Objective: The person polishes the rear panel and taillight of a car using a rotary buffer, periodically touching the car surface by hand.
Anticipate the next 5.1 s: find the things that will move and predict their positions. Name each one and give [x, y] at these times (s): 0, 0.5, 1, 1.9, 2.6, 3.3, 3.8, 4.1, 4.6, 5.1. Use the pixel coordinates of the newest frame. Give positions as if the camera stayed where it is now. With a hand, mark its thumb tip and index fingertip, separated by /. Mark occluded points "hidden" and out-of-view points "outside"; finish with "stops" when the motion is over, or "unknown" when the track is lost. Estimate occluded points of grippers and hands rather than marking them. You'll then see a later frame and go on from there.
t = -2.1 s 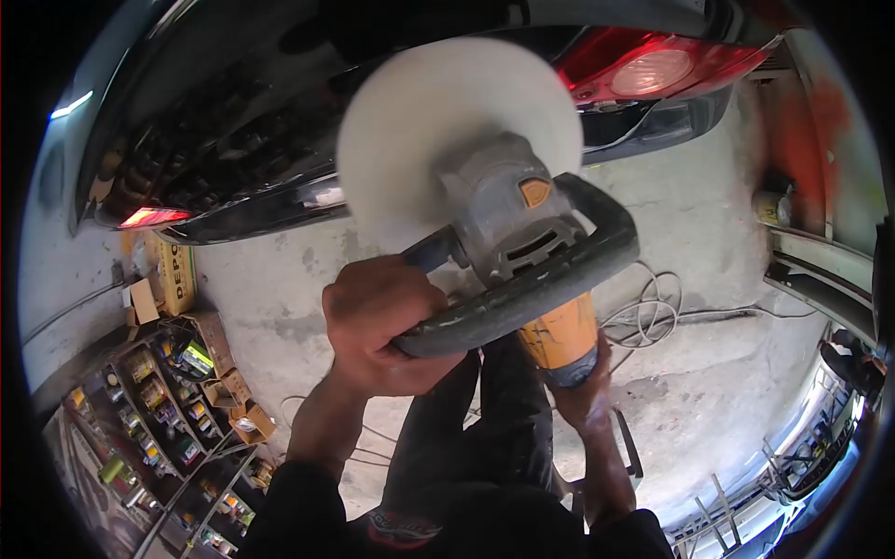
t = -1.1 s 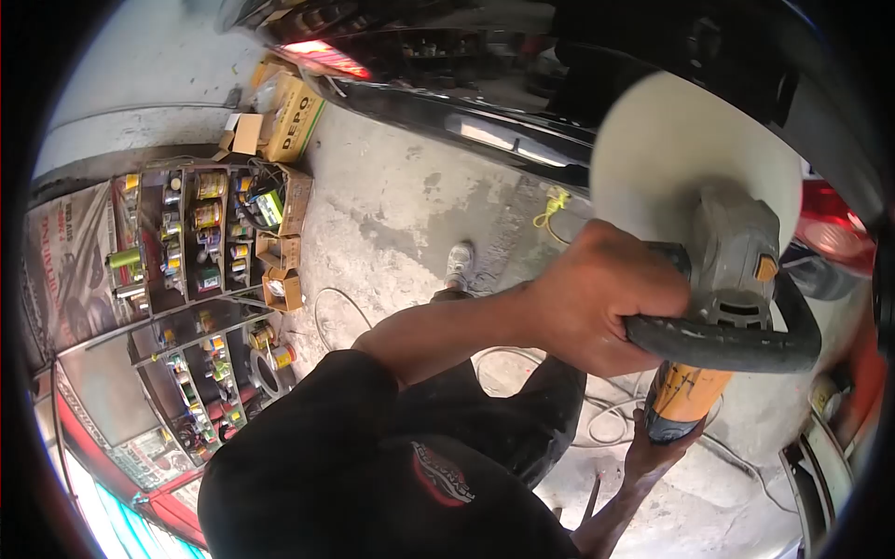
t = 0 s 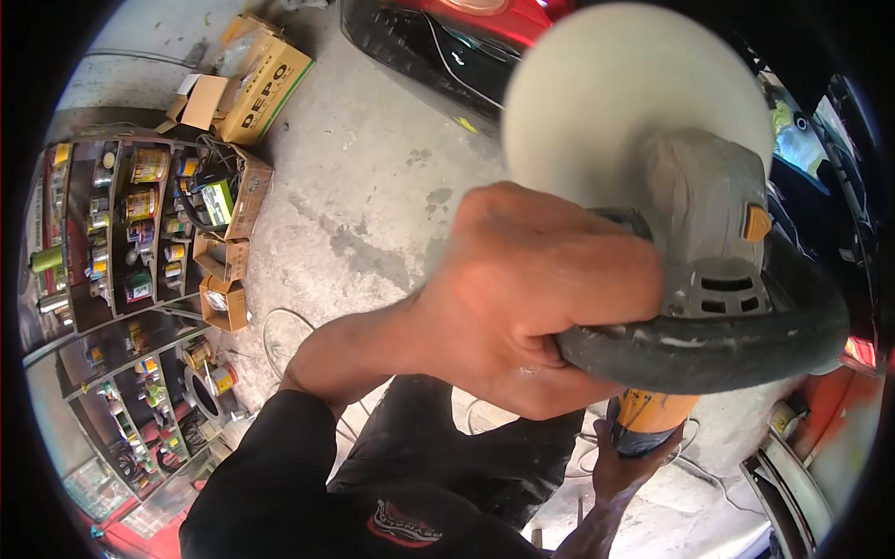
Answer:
yellow and grey rotary buffer with white pad: [699, 245] [670, 134] [624, 176] [714, 256] [652, 293] [761, 392] [803, 396] [769, 382] [792, 392] [807, 396]
left hand: [631, 333]/[608, 322] [519, 218]/[471, 169] [517, 288]/[455, 239] [660, 321]/[639, 317] [650, 389]/[634, 389] [773, 453]/[783, 454] [813, 453]/[820, 453] [786, 453]/[795, 453] [800, 452]/[811, 447] [809, 450]/[821, 447]
right hand: [598, 431]/[677, 407] [607, 419]/[710, 381] [587, 418]/[677, 372] [608, 411]/[691, 395] [569, 433]/[644, 414] [633, 468]/[677, 458] [691, 470]/[722, 462] [656, 469]/[692, 456] [677, 468]/[708, 465] [707, 477]/[744, 473]

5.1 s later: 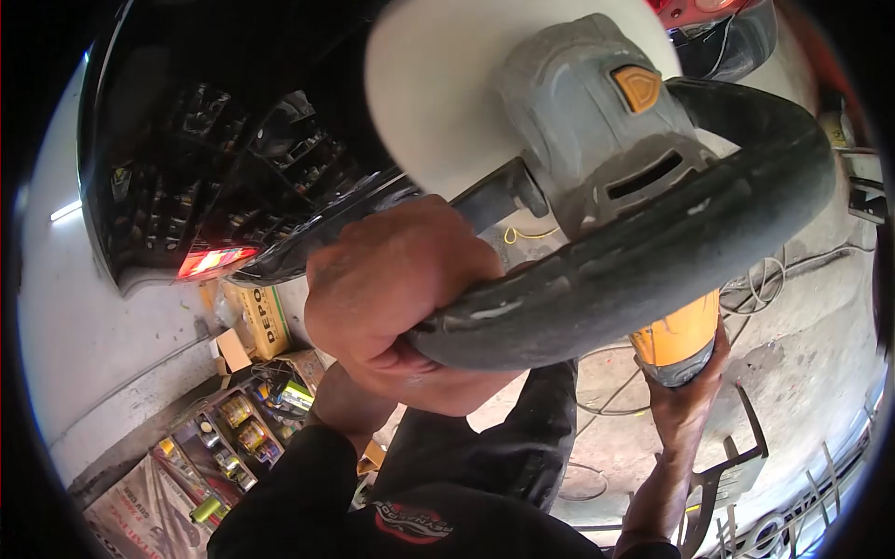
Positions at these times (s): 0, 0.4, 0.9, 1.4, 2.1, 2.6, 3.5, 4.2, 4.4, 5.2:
yellow and grey rotary buffer with white pad: [608, 147] [585, 176] [645, 119] [580, 175] [514, 228] [516, 226] [527, 275] [615, 199] [580, 208] [582, 225]
left hand: [506, 299]/[487, 283] [499, 317]/[477, 301] [568, 264]/[551, 216] [523, 303]/[479, 322] [456, 335]/[428, 351] [499, 335]/[463, 343] [547, 397]/[542, 406] [659, 297]/[684, 292] [624, 322]/[640, 323] [646, 350]/[670, 351]
right hand: [653, 355]/[719, 309] [641, 359]/[698, 314] [648, 334]/[719, 291] [617, 360]/[686, 312] [583, 381]/[642, 333] [563, 396]/[627, 345] [467, 427]/[520, 378] [494, 387]/[550, 337] [483, 390]/[536, 340] [451, 398]/[488, 343]

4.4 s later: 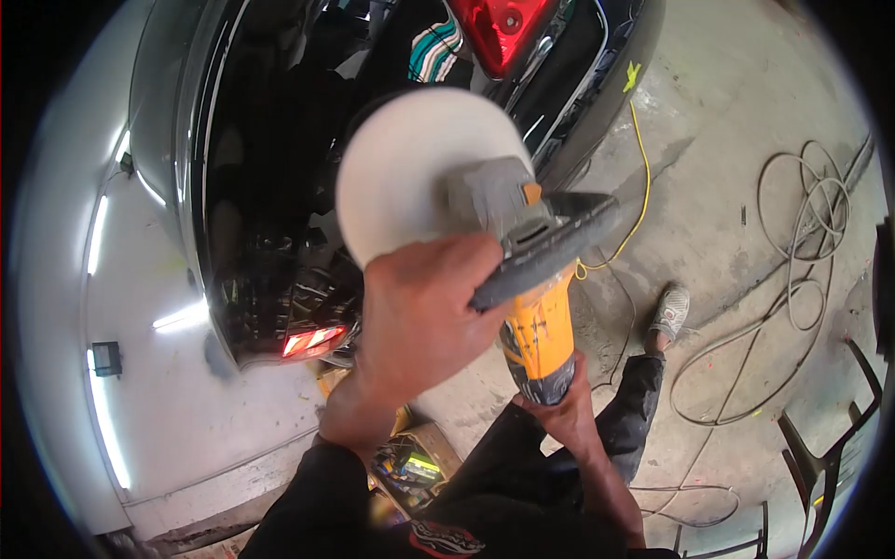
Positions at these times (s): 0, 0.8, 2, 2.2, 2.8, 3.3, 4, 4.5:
yellow and grey rotary buffer with white pad: [506, 217] [526, 229] [631, 56] [638, 30] [647, 11] [633, 48] [619, 77] [619, 78]
left hand: [500, 280]/[482, 272] [565, 304]/[579, 295] [731, 94]/[736, 85] [741, 65]/[743, 61] [747, 41]/[746, 34] [747, 84]/[745, 82] [735, 117]/[735, 112] [737, 118]/[739, 119]
right hand: [516, 397]/[560, 345] [485, 406]/[516, 357] [572, 316]/[591, 265] [587, 294]/[602, 242] [614, 271]/[626, 220] [594, 322]/[607, 264] [577, 356]/[589, 314] [568, 352]/[575, 317]

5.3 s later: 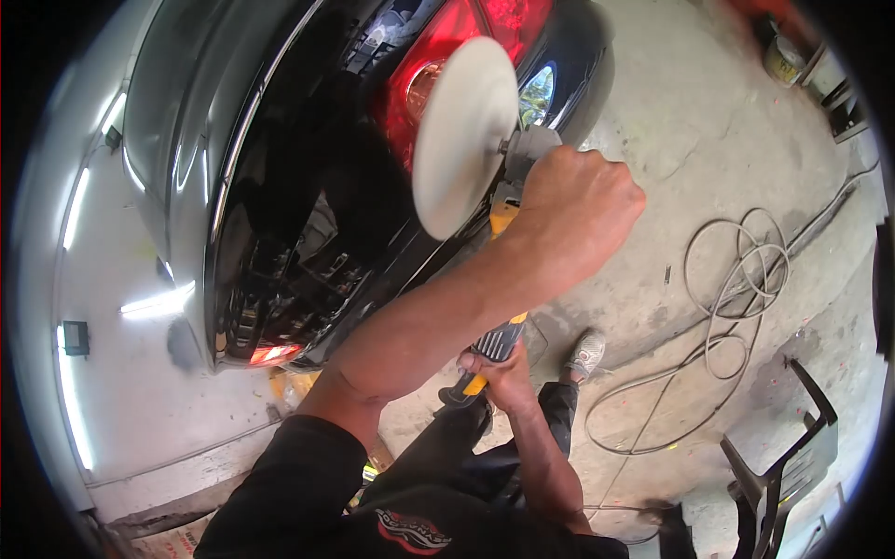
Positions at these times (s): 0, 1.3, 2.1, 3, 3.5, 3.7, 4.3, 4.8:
yellow and grey rotary buffer with white pad: [515, 175] [431, 287] [455, 263] [377, 339] [430, 284] [446, 257] [467, 217] [391, 317]
left hand: [593, 213]/[592, 214] [468, 345]/[467, 343] [499, 316]/[500, 324] [393, 394]/[392, 399] [471, 344]/[470, 345] [490, 315]/[490, 318] [535, 263]/[533, 260] [401, 377]/[395, 373]
right hand: [458, 360]/[477, 329] [383, 415]/[401, 389] [404, 389]/[418, 366] [342, 426]/[359, 397] [372, 387]/[390, 363] [388, 373]/[410, 348] [427, 358]/[452, 330] [393, 418]/[400, 408]

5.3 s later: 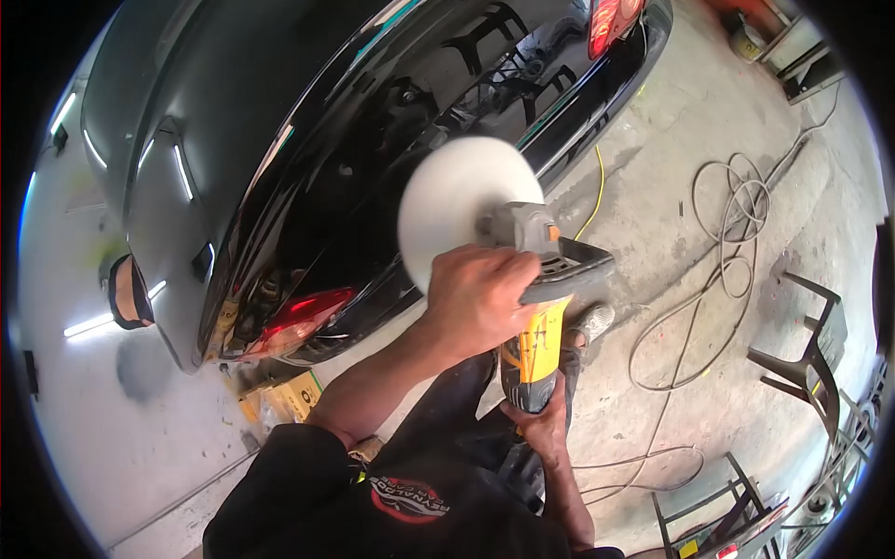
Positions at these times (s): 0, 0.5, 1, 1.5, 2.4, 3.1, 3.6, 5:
yellow and grey rotary buffer with white pad: [524, 249] [568, 195] [552, 208] [557, 198] [477, 275] [466, 305] [467, 311] [507, 306]
left hand: [535, 294]/[526, 277] [578, 232]/[564, 224] [548, 243]/[528, 256] [547, 232]/[515, 242] [443, 319]/[424, 321] [458, 340]/[447, 343] [480, 355]/[475, 355] [532, 356]/[541, 350]
right hand: [503, 406]/[543, 366] [569, 361]/[605, 316] [579, 363]/[618, 309] [575, 364]/[614, 320] [486, 417]/[530, 377] [438, 440]/[479, 404] [438, 440]/[470, 401] [438, 436]/[462, 395]

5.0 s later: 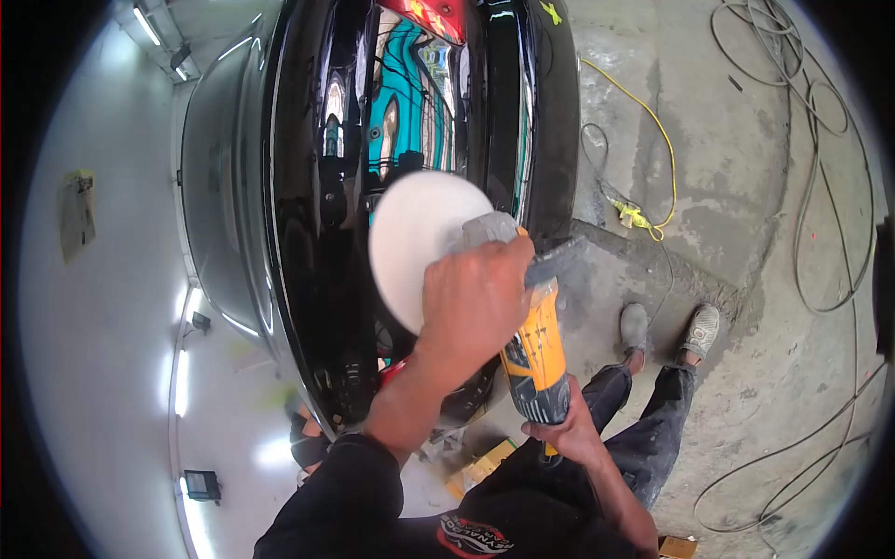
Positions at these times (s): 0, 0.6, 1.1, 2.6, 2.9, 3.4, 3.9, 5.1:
yellow and grey rotary buffer with white pad: [496, 254] [501, 228] [512, 179] [490, 294] [491, 274] [486, 290] [463, 359] [471, 347]
left hand: [517, 282]/[510, 267] [520, 244]/[515, 233] [536, 149]/[535, 143] [542, 317]/[544, 314] [545, 296]/[544, 298] [534, 305]/[530, 311] [485, 412]/[481, 411] [474, 385]/[464, 382]
right hand: [521, 429]/[545, 379] [529, 408]/[550, 358] [516, 343]/[537, 305] [500, 449]/[512, 418] [505, 434]/[518, 404] [493, 422]/[497, 403] [471, 461]/[487, 439] [520, 461]/[539, 426]

